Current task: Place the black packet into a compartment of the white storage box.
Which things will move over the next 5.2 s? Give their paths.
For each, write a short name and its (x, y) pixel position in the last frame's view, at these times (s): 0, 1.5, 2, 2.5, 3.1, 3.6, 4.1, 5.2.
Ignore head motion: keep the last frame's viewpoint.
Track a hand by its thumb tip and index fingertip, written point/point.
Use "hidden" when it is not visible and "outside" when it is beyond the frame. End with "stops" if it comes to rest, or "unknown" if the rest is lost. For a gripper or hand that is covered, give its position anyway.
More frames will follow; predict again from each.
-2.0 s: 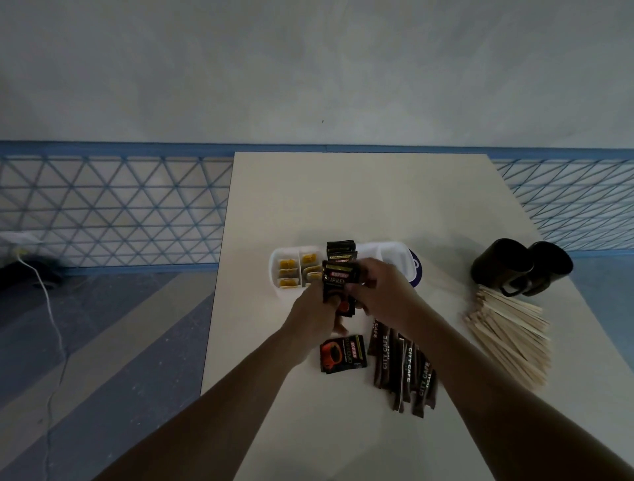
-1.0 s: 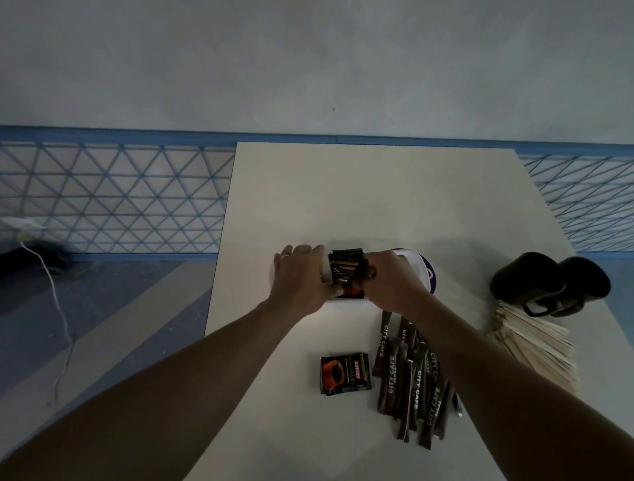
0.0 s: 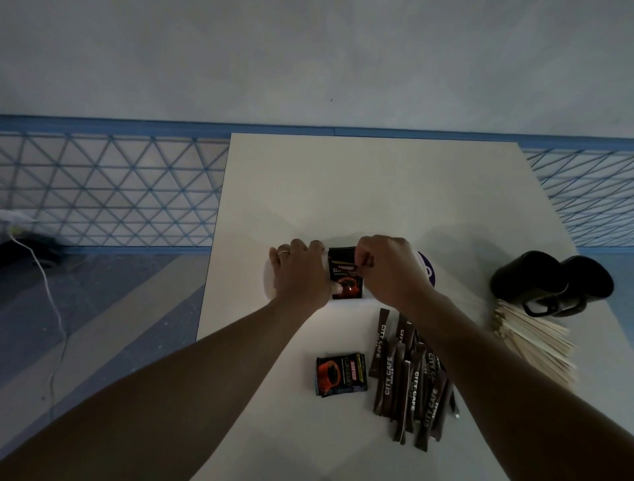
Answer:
black coffee packets: (342, 374) (342, 374) (348, 372) (341, 376) (351, 305) (355, 280) (349, 275) (348, 281)
left hand: (343, 287)/(321, 249) (341, 289)/(341, 286) (339, 384)/(333, 347) (323, 384)/(326, 375) (343, 321)/(342, 311) (338, 296)/(346, 294) (333, 282)/(334, 287) (341, 299)/(330, 285)
right hand: (371, 267)/(361, 265) (362, 301)/(358, 302) (358, 372)/(360, 341) (349, 382)/(346, 357) (361, 309)/(365, 291) (375, 290)/(357, 258) (370, 275)/(350, 262) (361, 273)/(348, 264)

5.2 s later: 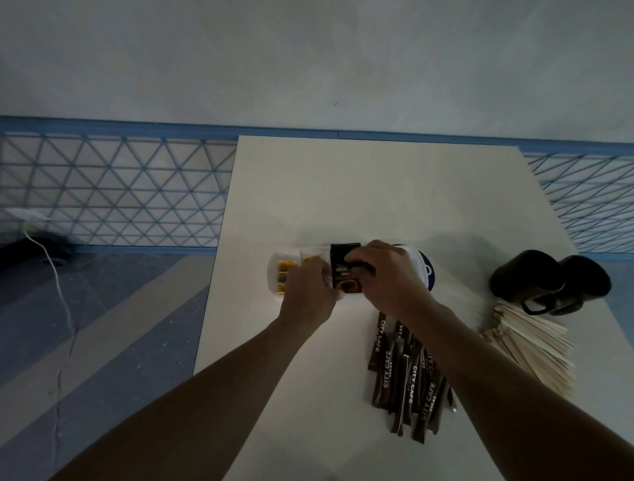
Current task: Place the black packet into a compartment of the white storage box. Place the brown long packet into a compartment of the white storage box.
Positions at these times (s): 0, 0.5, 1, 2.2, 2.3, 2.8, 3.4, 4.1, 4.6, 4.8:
bunch of long brown packets: hidden hidden hidden (442, 395) (442, 395) (457, 367) (469, 368) (449, 362) (451, 368) (442, 372)
left hand: (341, 294)/(331, 280) (343, 296)/(330, 279) (340, 295)/(332, 280) (353, 353)/(356, 359) (360, 344)/(364, 352) (384, 335)/(377, 333) (375, 344)/(364, 347) (388, 357)/(375, 347) (392, 348)/(374, 343) (385, 348)/(369, 342)
right hand: (361, 267)/(348, 259) (362, 270)/(349, 267) (365, 270)/(359, 261) (454, 396)/(452, 387) (454, 392)/(456, 382) (459, 361)/(460, 359) (463, 360)/(466, 372) (449, 375)/(451, 370) (437, 376)/(454, 382) (432, 381)/(443, 385)

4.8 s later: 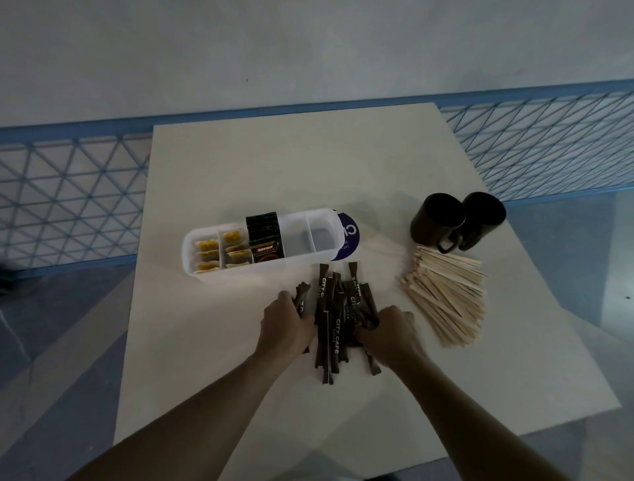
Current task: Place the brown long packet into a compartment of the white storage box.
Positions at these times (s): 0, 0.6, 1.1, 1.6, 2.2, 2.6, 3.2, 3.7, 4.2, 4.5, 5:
bunch of long brown packets: (302, 307) (297, 306) (296, 300) (302, 237) (291, 214) (290, 219) (289, 221) (292, 227) (289, 230) stops
bunch of long brown packets: (369, 319) (377, 304) (374, 292) (346, 236) (313, 208) (308, 215) (309, 220) (309, 215) (302, 230) stops
left hand: (310, 307)/(296, 304) (304, 304)/(297, 303) (299, 301)/(297, 298) (314, 242)/(317, 239) (292, 207)/(296, 212) (290, 215)/(294, 207) (282, 216)/(288, 201) (279, 211)/(286, 203) (272, 210)/(276, 195) (278, 214)/(279, 206) (325, 303)/(318, 303)
right hand: (359, 329)/(369, 330) (373, 297)/(380, 301) (368, 297)/(376, 298) (337, 236)/(331, 243) (303, 209)/(295, 207) (300, 215)/(292, 209) (311, 225)/(300, 208) (307, 198)/(307, 194) (302, 214)/(299, 209) (316, 211)/(313, 203) (353, 282)/(354, 285)

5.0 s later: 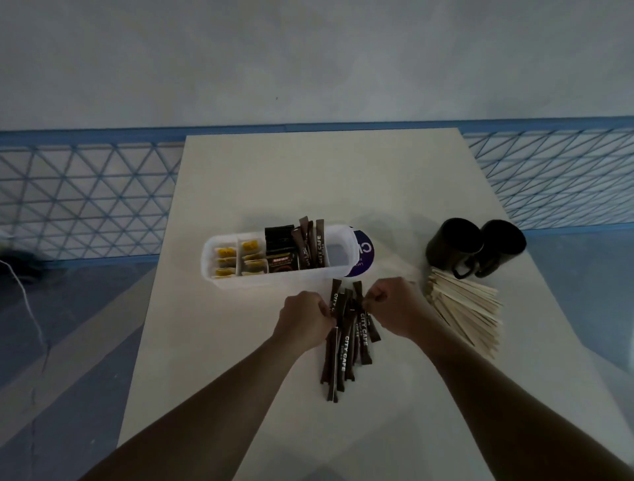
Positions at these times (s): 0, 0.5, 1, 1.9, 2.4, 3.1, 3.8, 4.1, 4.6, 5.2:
bunch of long brown packets: (334, 312) (329, 329) (323, 330) (330, 310) (329, 317) (320, 324) (328, 301) (321, 253) (304, 229) (301, 233)
bunch of long brown packets: (369, 315) (376, 320) (374, 331) (374, 327) (372, 328) (364, 325) (370, 285) (357, 244) (330, 217) (322, 228)
left hand: (335, 319)/(328, 318) (339, 357)/(323, 339) (344, 355)/(330, 344) (330, 305)/(326, 294) (327, 319)/(321, 310) (323, 326)/(317, 312) (338, 310)/(338, 306) (329, 256)/(330, 257) (312, 221)/(311, 228) (307, 230)/(300, 221)
right hand: (365, 301)/(365, 303) (382, 323)/(377, 319) (373, 342)/(385, 340) (370, 332)/(379, 321) (367, 326)/(375, 324) (354, 324)/(362, 320) (366, 288)/(357, 289) (351, 241)/(342, 237) (320, 215)/(310, 209) (314, 221)/(304, 217)

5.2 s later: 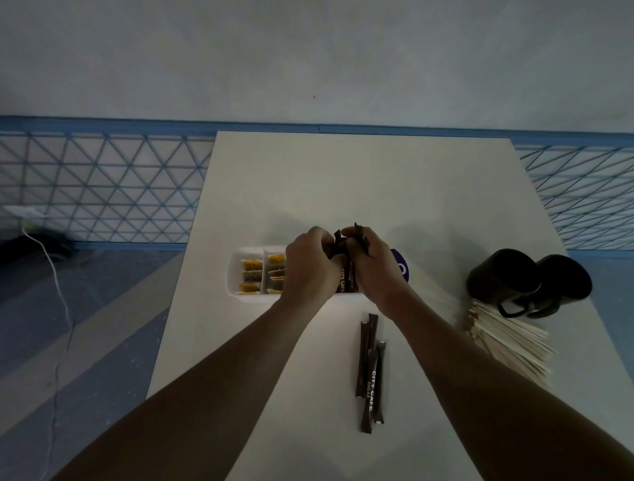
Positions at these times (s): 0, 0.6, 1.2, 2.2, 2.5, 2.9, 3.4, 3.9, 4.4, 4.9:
bunch of long brown packets: (356, 246) (349, 259) (350, 258) (350, 258) (350, 258) (350, 258) (350, 258) (350, 258) hidden hidden
bunch of long brown packets: (366, 381) (366, 381) (366, 381) (357, 372) (352, 358) (353, 353) (355, 339) (343, 338) (336, 261) (335, 262)
bunch of long brown packets: (380, 382) (380, 382) (380, 382) (397, 387) (398, 366) (381, 354) (379, 350) (375, 346) (370, 261) (355, 260)
left hand: (342, 252)/(334, 241) (332, 250)/(338, 246) (355, 277)/(354, 280) (365, 388)/(347, 359) (353, 364)/(342, 358) (358, 342)/(339, 332) (348, 357)/(341, 338) (349, 343)/(343, 325) (344, 262)/(347, 265) (342, 267)/(337, 261)
right hand: (349, 241)/(338, 236) (358, 245)/(357, 235) (377, 281)/(370, 282) (386, 378)/(397, 376) (392, 360)/(399, 368) (377, 333)/(389, 347) (371, 353)/(382, 343) (367, 327)/(368, 338) (366, 249)/(362, 257) (356, 263)/(346, 255)

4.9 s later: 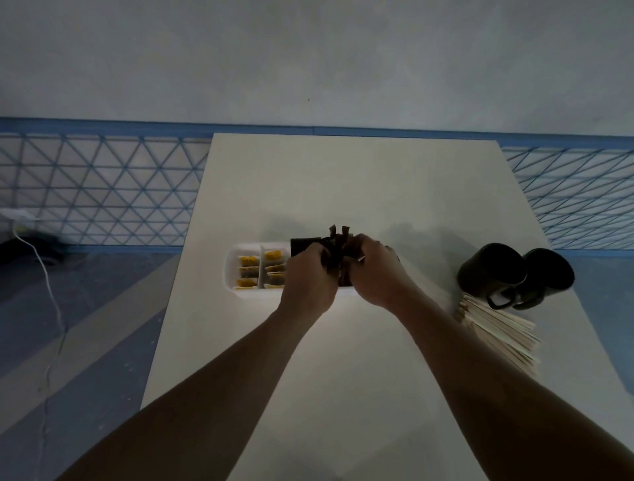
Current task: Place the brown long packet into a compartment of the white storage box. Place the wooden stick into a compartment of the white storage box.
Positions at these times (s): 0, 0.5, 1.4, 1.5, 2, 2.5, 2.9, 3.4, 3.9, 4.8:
bunch of wooden stir sticks: hidden hidden hidden hidden hidden (471, 365) (476, 361) (462, 359) (456, 357) (444, 355)
bunch of wooden stir sticks: hidden hidden hidden hidden hidden (502, 324) (496, 326) (492, 336) (489, 335) (484, 331)
left hand: (337, 261)/(332, 255) (326, 249)/(337, 236) (339, 267)/(343, 263) (350, 281)/(353, 282) (411, 352)/(411, 355) (473, 366)/(453, 357) (508, 356)/(455, 344) (458, 336)/(441, 325) (450, 331)/(439, 328) (436, 331)/(440, 339)
right hand: (351, 257)/(341, 249) (351, 258)/(350, 261) (373, 292)/(375, 279) (383, 302)/(383, 291) (474, 351)/(472, 337) (518, 342)/(516, 312) (505, 334)/(496, 314) (506, 340)/(508, 355) (502, 336)/(504, 353) (493, 328)/(488, 332)

